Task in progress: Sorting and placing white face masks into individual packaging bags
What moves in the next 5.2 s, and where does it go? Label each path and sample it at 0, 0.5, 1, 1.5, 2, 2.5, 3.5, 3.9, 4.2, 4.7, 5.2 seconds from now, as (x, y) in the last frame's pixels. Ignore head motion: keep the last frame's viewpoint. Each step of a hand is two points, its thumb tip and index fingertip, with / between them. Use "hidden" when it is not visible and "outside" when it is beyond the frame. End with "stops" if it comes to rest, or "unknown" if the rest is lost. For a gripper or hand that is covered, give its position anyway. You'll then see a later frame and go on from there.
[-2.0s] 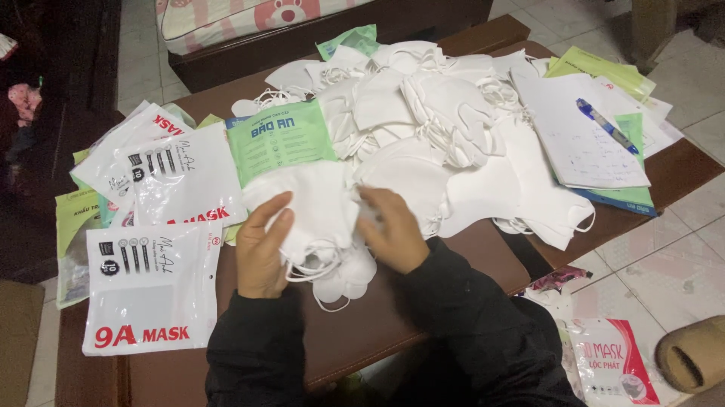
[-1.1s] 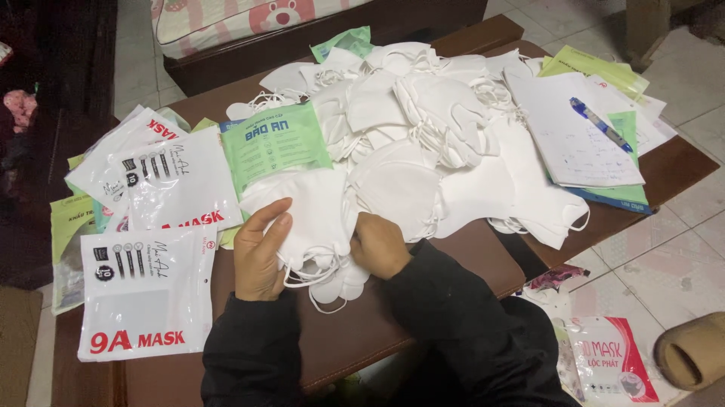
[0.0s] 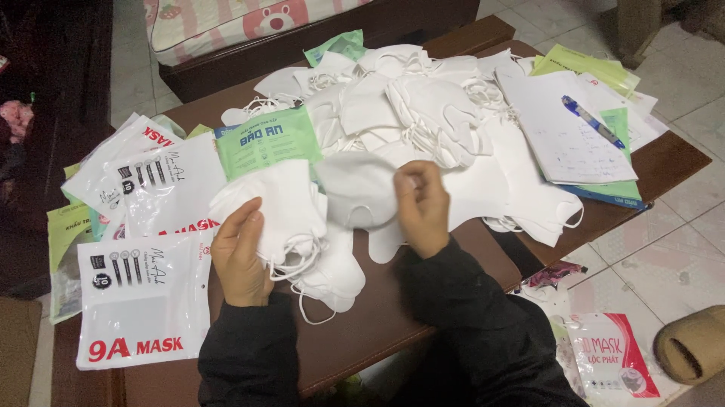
stack of white face masks: (275, 215) (278, 215) (293, 226) (274, 216) (280, 215) (278, 216) (305, 230) (305, 233) (316, 248) (316, 246) (330, 253)
white face mask: (360, 190) (363, 209) (323, 238) hidden hidden hidden hidden hidden hidden hidden hidden
white face mask: (334, 274) (334, 274) (334, 274) (336, 258) (370, 218) (369, 202) hidden hidden hidden hidden hidden
white face mask: hidden hidden hidden hidden hidden hidden (375, 227) (388, 183) (339, 215) (360, 191) (347, 197)
left hand: (255, 216)/(252, 204) (256, 208)/(269, 200) (301, 220)/(306, 215) (264, 215)/(233, 195) (266, 215)/(262, 203) (259, 211)/(267, 202) (283, 224)/(252, 190) (284, 225)/(295, 219) (281, 218)/(296, 214) (274, 214)/(287, 212) (301, 219)/(308, 210)
right hand: (405, 174)/(406, 169) (402, 180)/(395, 178) (364, 201)/(362, 193) (330, 251)/(336, 205) (383, 194)/(380, 178) (407, 177)/(397, 167) (379, 219)/(383, 196) (400, 182)/(414, 154) (356, 212)/(363, 181) (403, 179)/(398, 173) (388, 188)/(383, 184)

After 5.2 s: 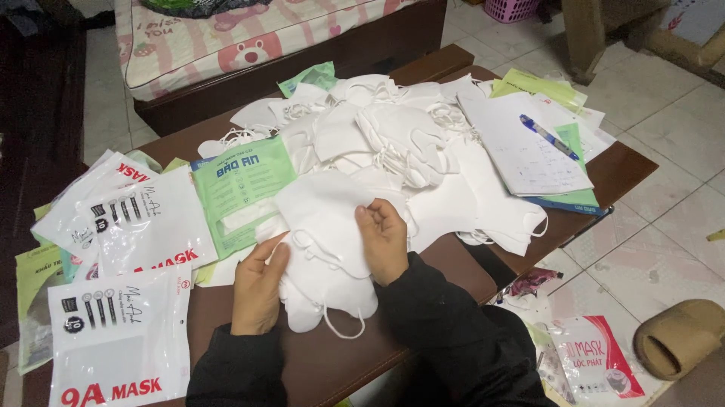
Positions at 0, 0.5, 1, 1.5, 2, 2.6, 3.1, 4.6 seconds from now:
stack of white face masks: (312, 277) (297, 262) (296, 254) (283, 251) (285, 269) (297, 260) (303, 271) (303, 260)
white face mask: (326, 220) (317, 237) (298, 243) hidden hidden hidden hidden hidden
left hand: (281, 245)/(288, 235) (246, 238)/(260, 234) (275, 242)/(249, 218) (262, 243)/(235, 219) (227, 243)/(241, 225) (207, 267)/(251, 227) (228, 263)/(261, 226) (306, 271)/(295, 258)
right hand: (365, 209)/(360, 206) (348, 217)/(350, 214) (330, 232)/(338, 201) (346, 228)/(341, 194) (320, 266)/(317, 263) (313, 284)/(313, 261) (308, 283)/(312, 264) (314, 276)/(313, 253)

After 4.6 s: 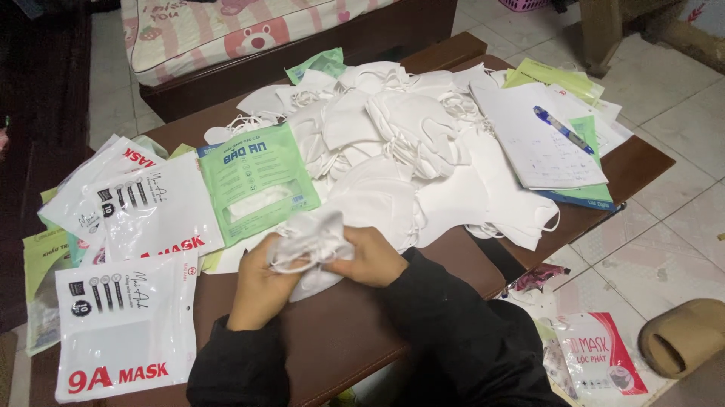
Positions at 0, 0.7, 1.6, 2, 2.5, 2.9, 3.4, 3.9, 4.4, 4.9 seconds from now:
stack of white face masks: (309, 249) (289, 236) (292, 241) (294, 242) (297, 242) (300, 241) (299, 243) (299, 242) (286, 238) (290, 240)
left hand: (312, 260)/(302, 247) (275, 225)/(269, 207) (273, 226)/(276, 208) (275, 227)/(278, 210) (280, 229)/(282, 213) (280, 228)/(283, 212) (281, 228)/(283, 212) (282, 228)/(283, 212) (278, 229)/(279, 210) (272, 233)/(275, 208)
right hand: (320, 265)/(319, 243) (342, 251)/(329, 230) (338, 245)/(326, 236) (337, 252)/(327, 235) (346, 233)/(333, 226) (342, 233)/(341, 202) (343, 242)/(332, 227) (342, 238)/(339, 227) (324, 255)/(319, 243) (325, 247)/(321, 239)

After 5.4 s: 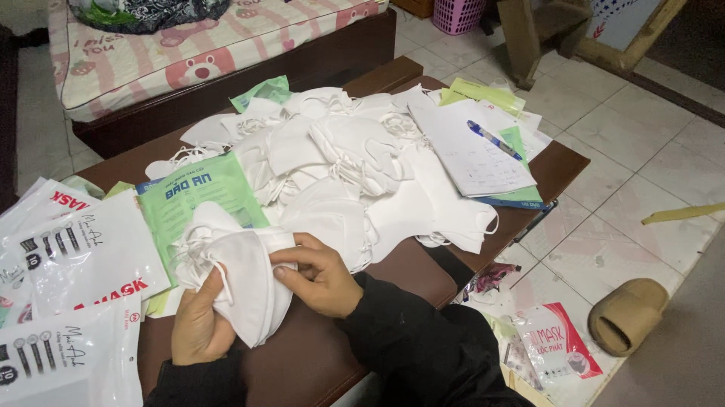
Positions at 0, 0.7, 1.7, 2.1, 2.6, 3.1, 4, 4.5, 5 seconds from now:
stack of white face masks: (240, 274) (241, 274) (250, 274) (251, 273) (230, 269) (210, 261) (233, 265) (258, 277) (264, 289)
white face mask: (324, 216) (324, 216) (324, 216) (324, 216) (324, 216) (317, 223) (262, 247) hidden hidden
left hand: (219, 268)/(220, 239) (223, 267)/(228, 241) (232, 261)/(233, 242) (232, 261)/(231, 239) (205, 260)/(202, 242) (202, 255)/(172, 245) (230, 275)/(184, 255) (261, 335)/(230, 264) (270, 307)/(262, 276)
right hand: (276, 274)/(267, 257) (279, 274)/(270, 257) (290, 270)/(286, 242) (289, 274)/(286, 252) (324, 234)/(327, 212) (343, 209)/(348, 205) (273, 274)/(309, 208) (266, 296)/(274, 272) (272, 302)/(274, 274)

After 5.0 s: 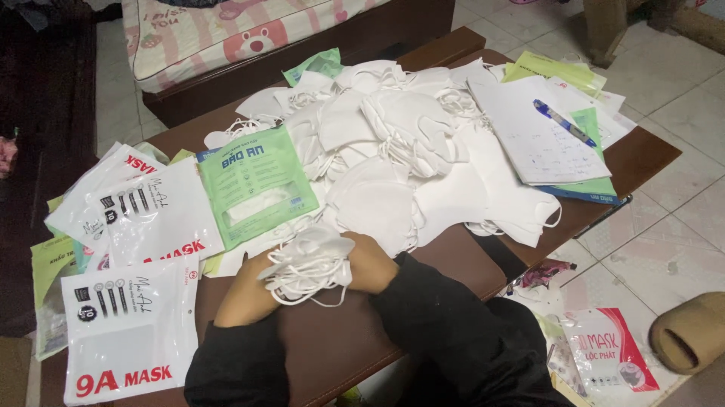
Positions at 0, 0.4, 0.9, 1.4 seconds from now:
stack of white face masks: (308, 262) (311, 257) (283, 231) (338, 207)
left hand: (313, 281)/(307, 250) (316, 277)/(313, 249) (303, 261)/(297, 232) (255, 231)/(244, 230)
right hand: (315, 276)/(318, 249) (317, 270)/(317, 247) (321, 259)/(324, 218) (340, 217)/(347, 185)

